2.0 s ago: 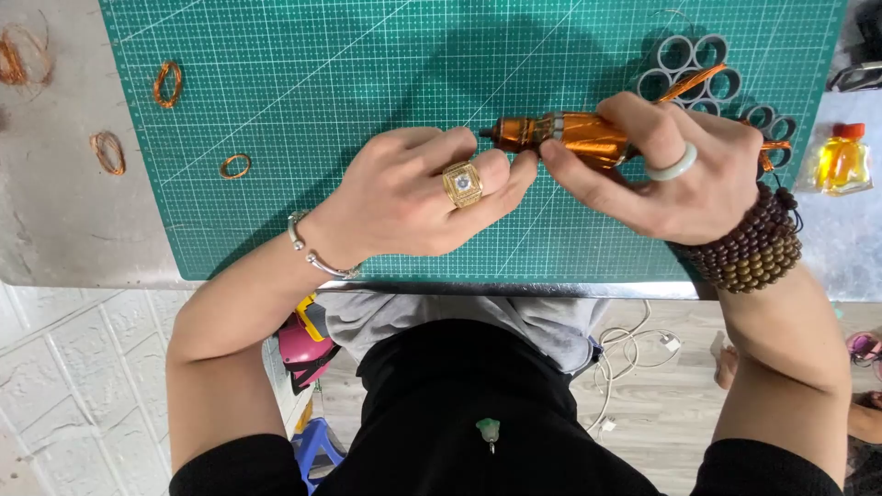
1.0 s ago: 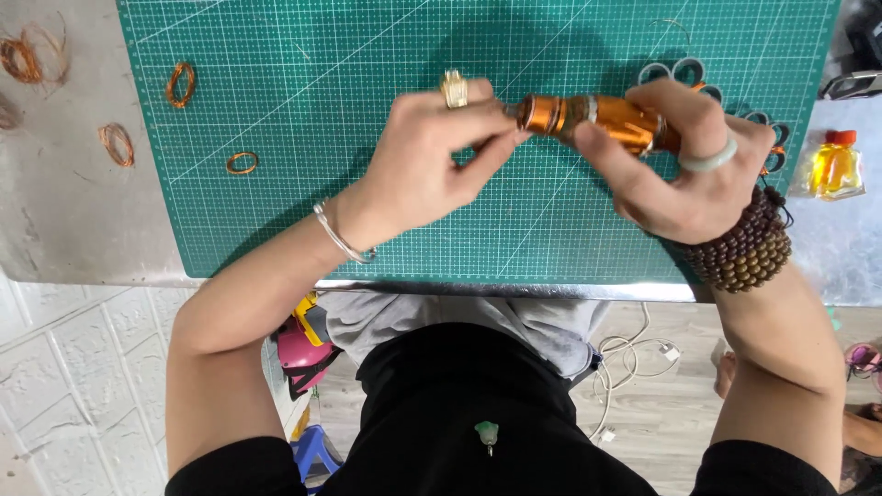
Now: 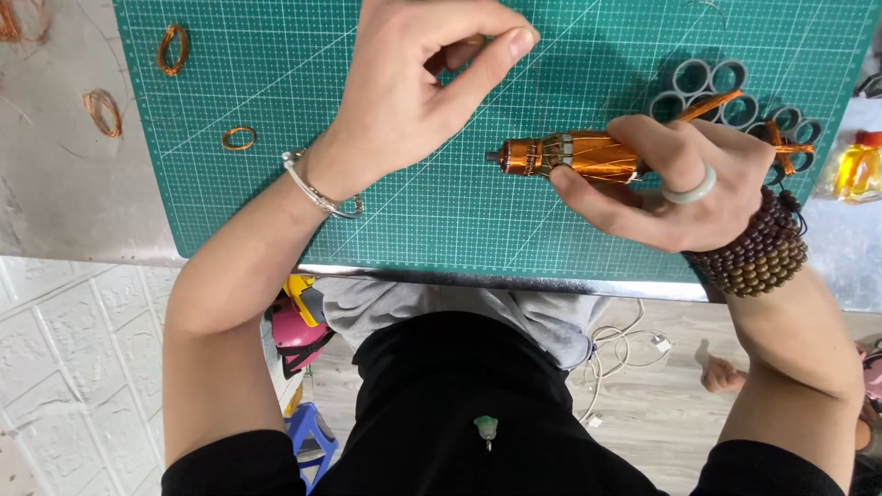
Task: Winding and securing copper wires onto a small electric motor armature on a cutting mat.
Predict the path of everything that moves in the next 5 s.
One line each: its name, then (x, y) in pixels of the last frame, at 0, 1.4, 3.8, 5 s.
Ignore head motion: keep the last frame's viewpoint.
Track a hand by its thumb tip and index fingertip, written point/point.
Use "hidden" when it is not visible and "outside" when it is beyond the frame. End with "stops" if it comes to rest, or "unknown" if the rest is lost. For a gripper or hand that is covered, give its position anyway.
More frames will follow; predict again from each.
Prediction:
copper-wound motor armature: (593, 156) (588, 182) (610, 77) (615, 113)
thin copper wire strand: hidden (498, 130) (312, 55) (597, 157)
left hand: (530, 32)/(523, 63) (503, 86)/(515, 97) (192, 54)/(226, 49) outside
right hand: (580, 147)/(555, 174) (595, 189)/(551, 206) (609, 113)/(597, 59) (833, 138)/(802, 135)

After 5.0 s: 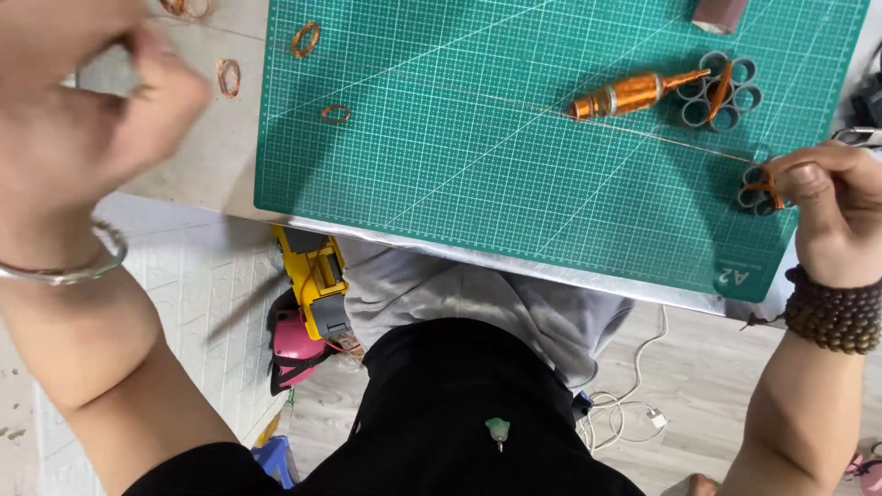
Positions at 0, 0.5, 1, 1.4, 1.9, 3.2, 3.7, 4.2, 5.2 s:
thin copper wire strand: (620, 130) (600, 197) (582, 253) (597, 228) hidden (626, 245) (614, 268) (606, 287) hidden
left hand: (97, 27)/(120, 41) (559, 305)/(538, 311) (432, 246)/(402, 273) (270, 211)/(254, 246) (507, 326)/(483, 333) (353, 220)/(346, 264) (466, 248)/(449, 251) (587, 278)/(564, 279) (540, 219)/(528, 231)
right hand: (799, 163)/(776, 165) (599, 363)/(593, 270) (763, 255)/(744, 260) outside/(863, 269) unknown

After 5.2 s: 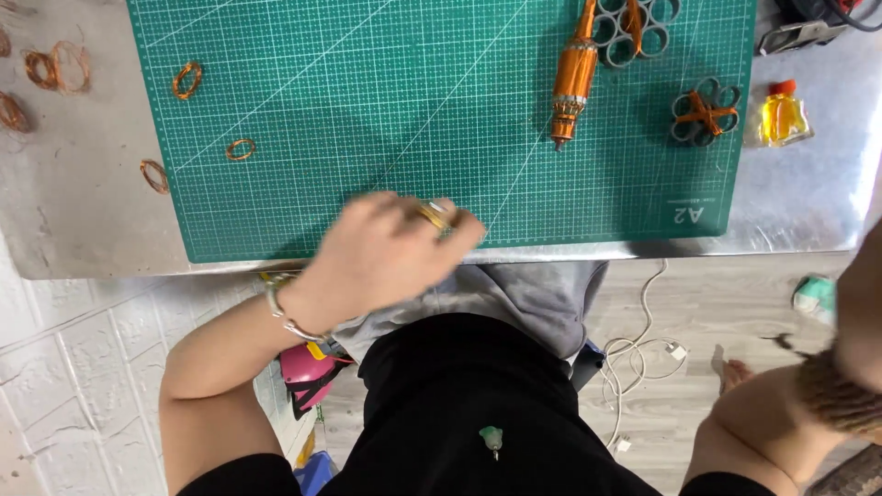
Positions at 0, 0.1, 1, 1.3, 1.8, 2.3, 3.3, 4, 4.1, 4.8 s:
copper-wound motor armature: (575, 73) (575, 73) (575, 73) (575, 73) (575, 73) (495, 66) (488, 54) (488, 58) (487, 58) (490, 48)
thin copper wire strand: hidden hidden (557, 187) (562, 164) (569, 127) (525, 109) (500, 136) (501, 136) (500, 136) (502, 126)
left hand: (456, 210)/(448, 225) (494, 236)/(488, 239) (399, 216)/(366, 245) (485, 238)/(482, 243) (542, 151)/(475, 105) (480, 125)/(450, 107) (474, 131)/(461, 112) (485, 145)/(470, 120) (485, 143)/(471, 119) (480, 125)/(478, 117)
right hand: (852, 245)/(870, 197) (729, 263)/(776, 195) (675, 225)/(675, 197) (555, 278)/(557, 216) (581, 130)/(583, 129) (513, 121)/(525, 122) (501, 146)/(512, 135) (503, 143)/(516, 146) (502, 144)/(513, 143) (508, 138)/(507, 120)

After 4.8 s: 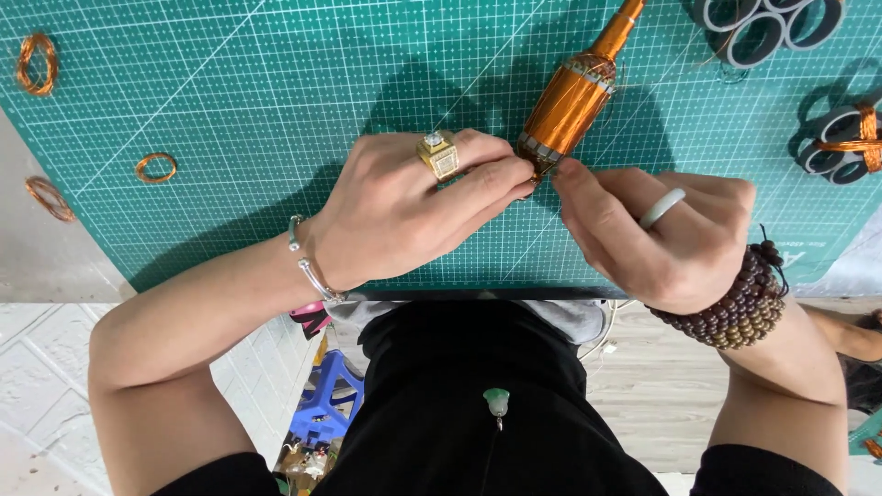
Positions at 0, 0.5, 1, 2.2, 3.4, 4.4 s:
thin copper wire strand: (555, 167) (558, 169) (560, 175) (553, 182) (548, 186) (579, 196)
left hand: (525, 179)/(523, 167) (532, 192)/(525, 165) (540, 193)/(523, 168) (540, 194)/(523, 173) (542, 198)/(523, 171) (449, 169)/(444, 171)
right hand: (562, 182)/(567, 164) (556, 183)/(570, 171) (566, 183)/(569, 175) (563, 188)/(571, 174) (565, 190)/(575, 173) (606, 196)/(637, 168)

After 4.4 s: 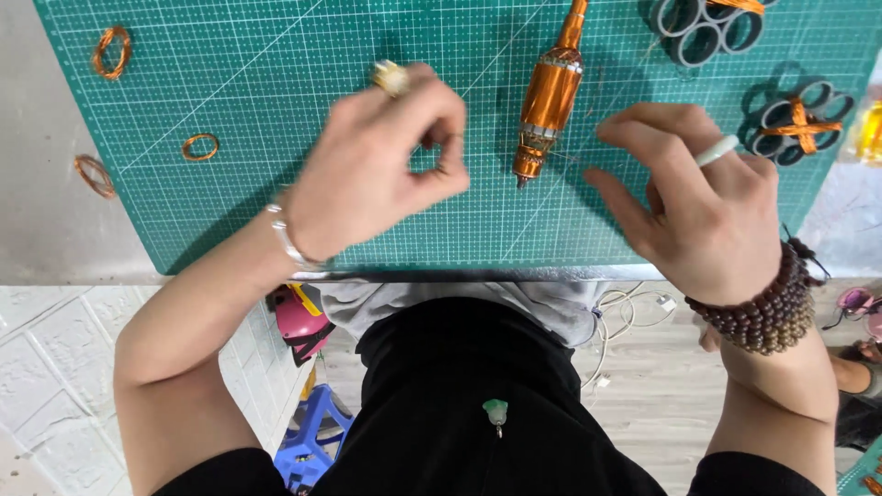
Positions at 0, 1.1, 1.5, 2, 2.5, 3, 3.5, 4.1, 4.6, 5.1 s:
thin copper wire strand: (565, 158) (614, 185) (631, 213) (612, 196) (620, 203) (595, 191) (590, 186) (632, 212) (618, 192) (610, 177)
left hand: (456, 140)/(452, 137) outside (256, 183)/(266, 133) (451, 145)/(438, 142) (42, 145)/(11, 123) (502, 178)/(482, 165) (122, 265)/(127, 278) (473, 172)/(479, 133) (316, 122)/(315, 126) (146, 193)/(153, 203)
right hand: (587, 165)/(611, 136) (759, 232)/(771, 218) (731, 253)/(736, 231) (693, 261)/(700, 239) (715, 259)/(727, 244) (662, 234)/(669, 227) (659, 228)/(652, 211) (658, 247)/(661, 228) (704, 238)/(707, 233) (693, 213)/(700, 194)

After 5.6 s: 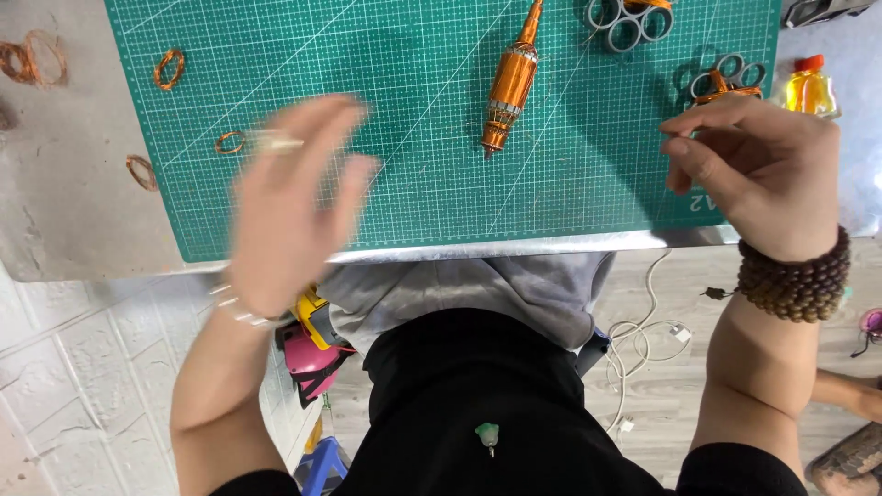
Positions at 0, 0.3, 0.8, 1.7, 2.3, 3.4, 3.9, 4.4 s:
thin copper wire strand: (579, 131) (536, 136) (460, 106) (519, 137) (527, 146) (519, 150) (516, 163) (522, 170)
left hand: (362, 163)/(363, 111) (477, 129)/(474, 113) (339, 98)/(337, 104) (483, 148)/(472, 128) (467, 144)/(487, 140) (503, 159)/(508, 140) (476, 157)/(486, 135) (455, 111)/(447, 116)
right hand: (668, 144)/(667, 132) (570, 182)/(576, 157) (547, 164)/(549, 148) (529, 153)/(531, 143) (545, 162)/(537, 145) (528, 164)/(532, 161) (525, 194)/(528, 190) (525, 204)/(520, 203)

